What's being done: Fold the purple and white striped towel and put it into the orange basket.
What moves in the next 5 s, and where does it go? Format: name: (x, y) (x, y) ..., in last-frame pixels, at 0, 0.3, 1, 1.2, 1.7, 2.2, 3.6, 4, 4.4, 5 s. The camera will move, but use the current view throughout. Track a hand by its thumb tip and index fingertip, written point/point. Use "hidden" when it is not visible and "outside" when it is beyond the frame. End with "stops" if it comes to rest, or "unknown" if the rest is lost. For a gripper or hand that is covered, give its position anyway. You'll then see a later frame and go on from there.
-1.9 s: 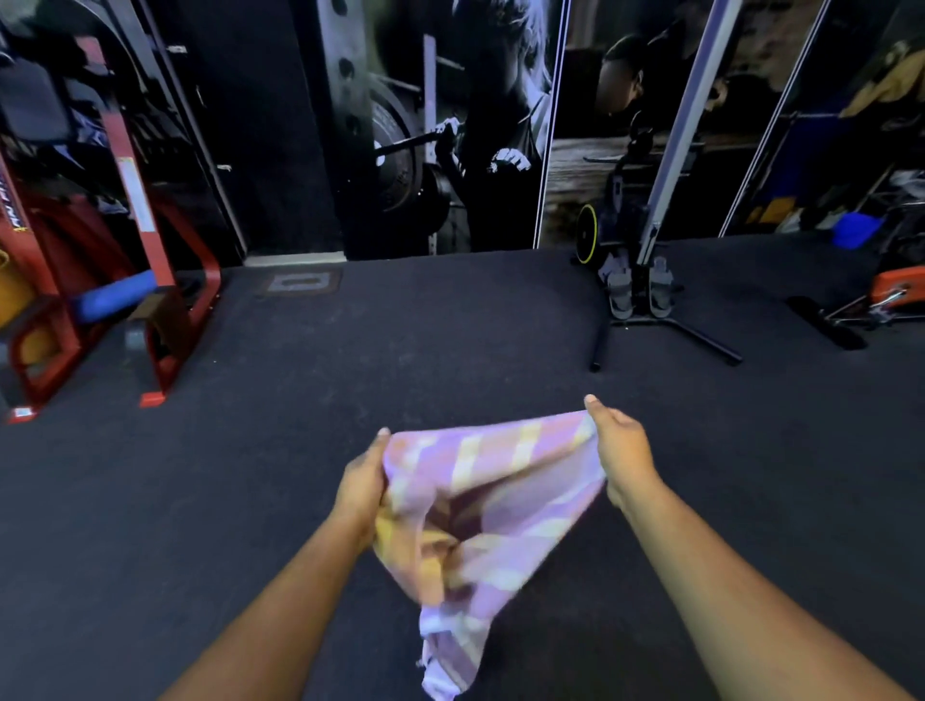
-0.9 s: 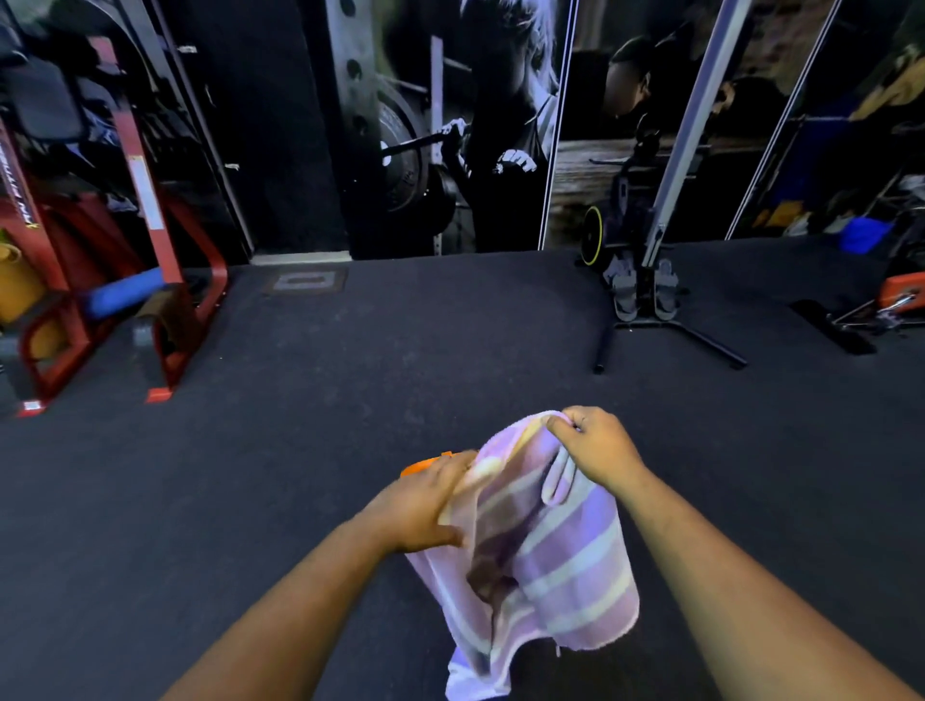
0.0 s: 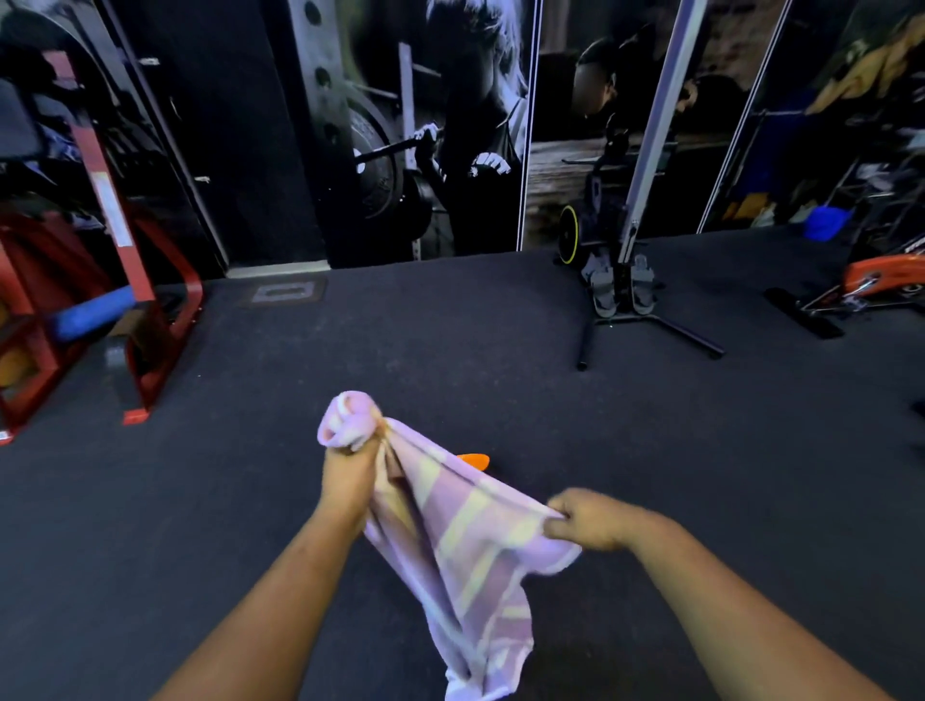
purple and white striped towel: (455, 542) (457, 551) (487, 576) (483, 577) (469, 579) (474, 579) (433, 482) (424, 466) (422, 486) (435, 460)
left hand: (376, 432)/(375, 436) (417, 452)/(401, 462) (461, 464)/(445, 446) (460, 459)/(464, 445) (457, 456)/(463, 457) (463, 465)/(468, 472) (414, 313)/(432, 312) (377, 270)/(396, 275) (430, 274)/(447, 280) (297, 292)/(308, 305)
right hand: (549, 528)/(565, 529) (546, 463)/(545, 465) (484, 462)/(482, 474) (482, 458)/(480, 468) (475, 457)/(464, 471) (475, 458)/(471, 468) (486, 458)/(483, 442) (465, 503)/(460, 477) (423, 438)/(437, 403) (606, 282)/(614, 301)

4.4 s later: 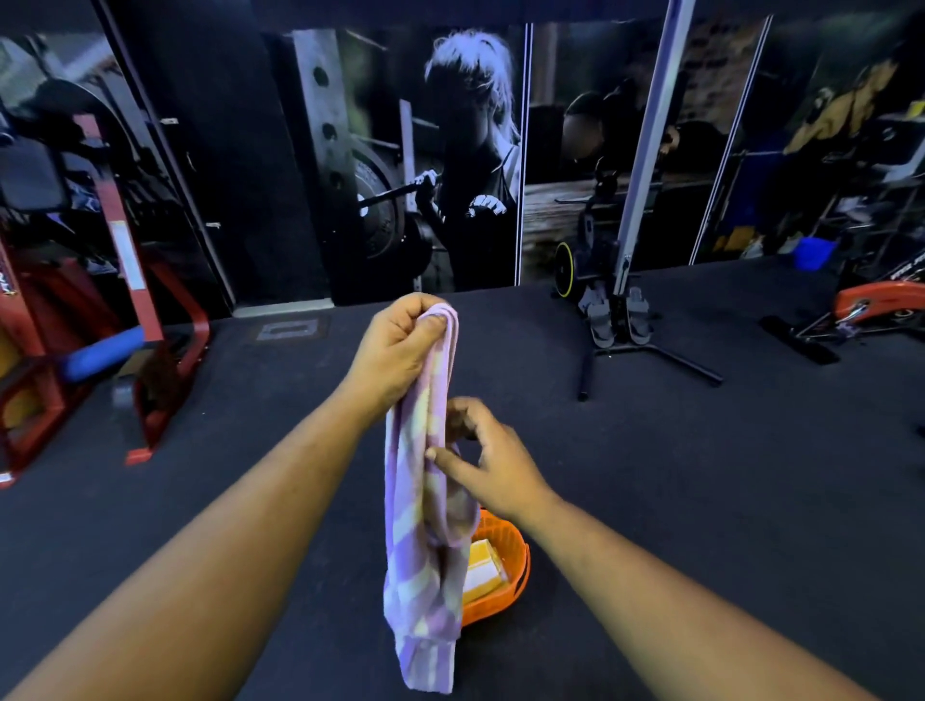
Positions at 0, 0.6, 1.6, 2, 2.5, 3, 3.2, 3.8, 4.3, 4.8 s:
purple and white striped towel: (426, 506) (438, 483) (463, 471) (467, 501) (456, 539) (460, 569) (461, 569) (457, 508) (483, 467) (484, 457)
left hand: (432, 310)/(446, 315) (310, 329)/(320, 340) (346, 351)/(353, 364) (361, 380)/(366, 394) (383, 421)/(388, 434) (442, 432)/(454, 433) (467, 452)/(463, 429) (408, 359)/(416, 355) (463, 428)/(459, 408) (460, 334)/(466, 344)
right hand: (426, 461)/(439, 428) (591, 313)/(600, 331) (598, 332)/(605, 329) (565, 349)/(573, 345) (545, 404)/(553, 404) (458, 438)/(456, 433) (480, 430)/(456, 422) (504, 380)/(502, 366) (498, 312)/(506, 301) (488, 512)/(489, 493)

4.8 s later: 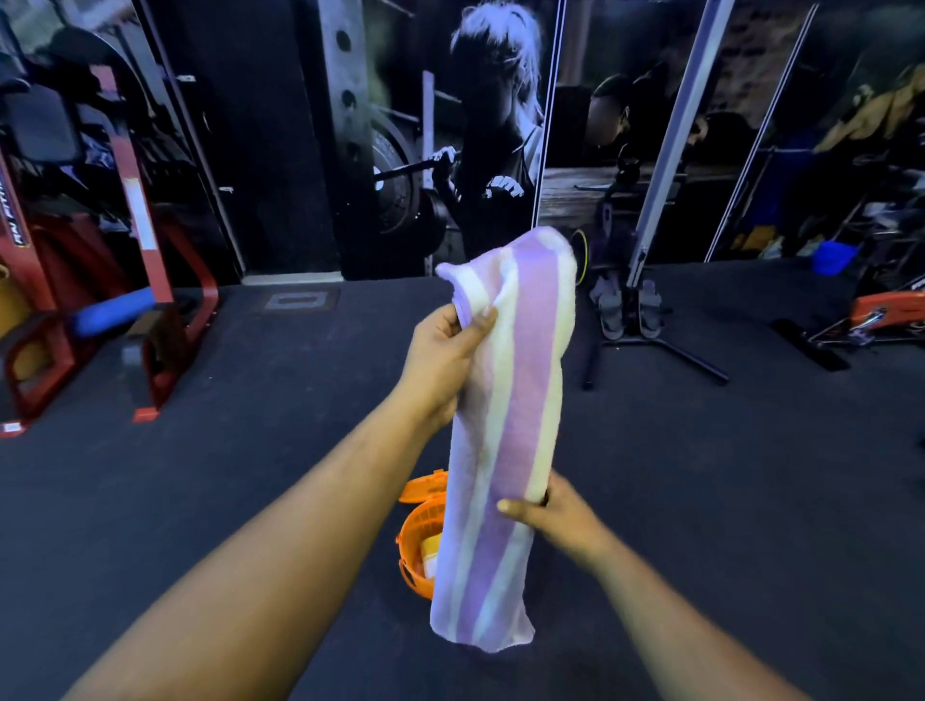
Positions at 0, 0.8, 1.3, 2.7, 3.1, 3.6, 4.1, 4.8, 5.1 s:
purple and white striped towel: (503, 434) (494, 556) (483, 511) (498, 532) (460, 568) (492, 538) (483, 581) (467, 554) (460, 559)
left hand: (489, 308)/(494, 320) (490, 441)/(485, 451) (483, 406)/(466, 435) (419, 443)/(426, 456) (475, 451)/(486, 468) (313, 437)/(325, 439) (345, 430)/(338, 419) (290, 463)/(279, 479) (313, 460)/(313, 495)
right hand: (503, 489)/(504, 470) (526, 445)/(509, 479) (530, 441)/(518, 441) (598, 465)/(598, 468) (484, 464)/(503, 464) (676, 463)/(667, 457) (621, 465)/(615, 451) (653, 489)/(661, 502) (635, 497)/(633, 516)

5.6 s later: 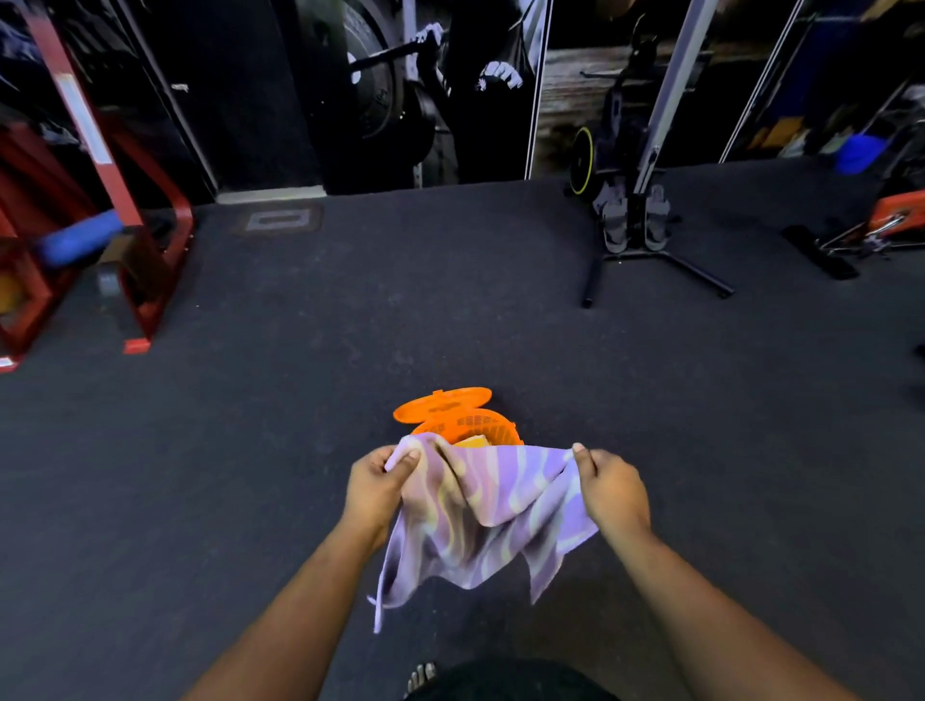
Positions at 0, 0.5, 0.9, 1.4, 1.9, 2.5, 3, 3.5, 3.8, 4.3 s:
purple and white striped towel: (480, 513) (485, 529) (481, 510) (477, 551) (458, 555) (445, 504) (432, 483) (423, 489) (431, 488) (440, 484)
left hand: (415, 457)/(417, 461) (409, 456)/(418, 449) (434, 454)/(437, 456) (475, 475)/(477, 466) (465, 476)/(473, 453) (421, 386)/(435, 385) (407, 356)/(423, 357) (307, 369)/(315, 362) (277, 376)/(285, 373) (283, 368)/(296, 368)
right hand: (579, 446)/(581, 480) (564, 475)/(561, 474) (522, 457)/(539, 484) (483, 464)/(481, 463) (488, 473)/(467, 465) (468, 482)/(468, 475) (459, 509)/(453, 488) (483, 539)/(491, 473) (477, 523)/(505, 487) (537, 421)/(554, 405)

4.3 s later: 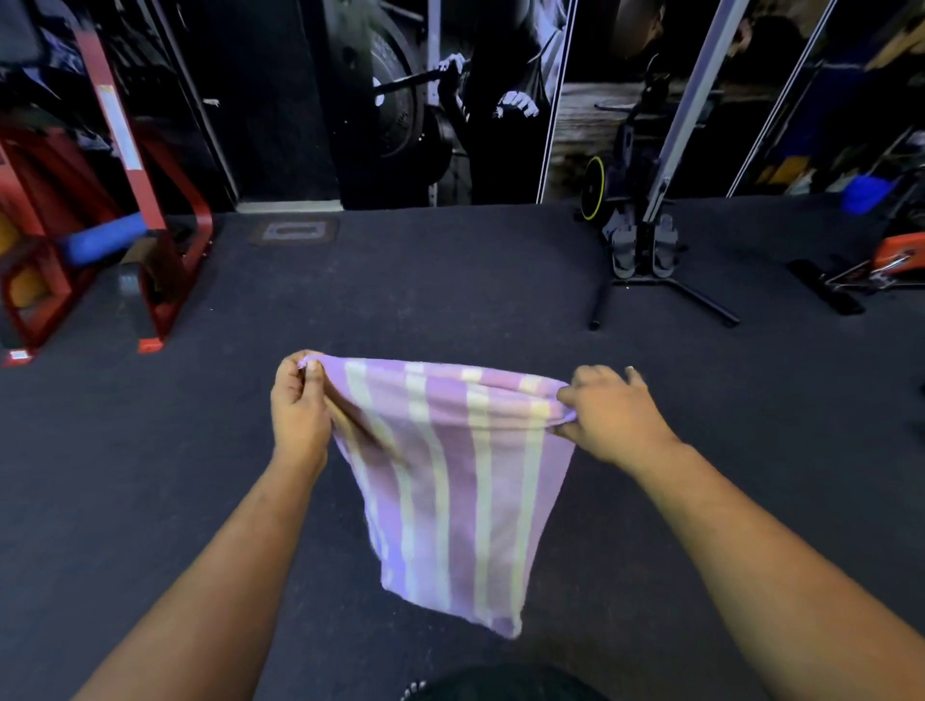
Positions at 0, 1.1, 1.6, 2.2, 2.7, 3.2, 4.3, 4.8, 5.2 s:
purple and white striped towel: (455, 484) (482, 451) (466, 509) (528, 486) (493, 453) (539, 478) (503, 495) (461, 504) (489, 534)
left hand: (312, 364)/(325, 365) (479, 344)/(458, 354) (445, 357)/(418, 364) (495, 438)/(480, 385) (388, 335)/(405, 331) (499, 429)/(506, 400) (410, 384)/(440, 377) (342, 413)/(337, 385) (488, 456)/(478, 464)
right hand: (551, 428)/(568, 414) (464, 397)/(497, 401) (542, 406)/(538, 397) (503, 391)/(499, 387) (595, 408)/(584, 412) (545, 337)/(527, 337) (544, 425)/(563, 420) (587, 468)/(604, 478) (501, 464)/(517, 462)

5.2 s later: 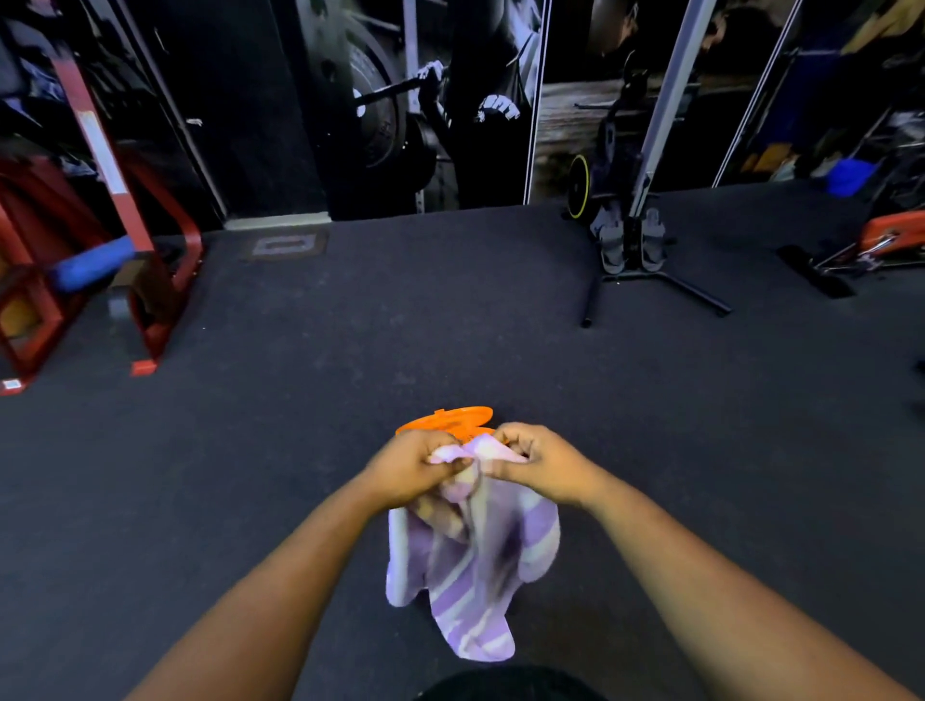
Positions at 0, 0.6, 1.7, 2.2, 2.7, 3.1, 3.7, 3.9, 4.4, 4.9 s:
purple and white striped towel: (474, 542) (472, 511) (475, 531) (469, 547) (466, 552) (467, 546) (463, 447) (489, 419) (492, 341) (498, 319)
left hand: (470, 463)/(461, 472) (421, 408)/(433, 420) (442, 421)/(448, 449) (463, 430)/(477, 427) (467, 435)/(467, 432) (460, 426)/(473, 432) (423, 332)/(438, 309) (383, 275)/(392, 273) (317, 163)/(331, 172) (364, 77)/(390, 99)
right hand: (484, 470)/(499, 467) (531, 431)/(519, 420) (492, 431)/(501, 436) (473, 441)/(465, 432) (466, 465)/(469, 474) (498, 439)/(487, 405) (529, 344)/(551, 347) (541, 323)/(574, 315) (632, 159)/(624, 181) (582, 201)/(560, 229)

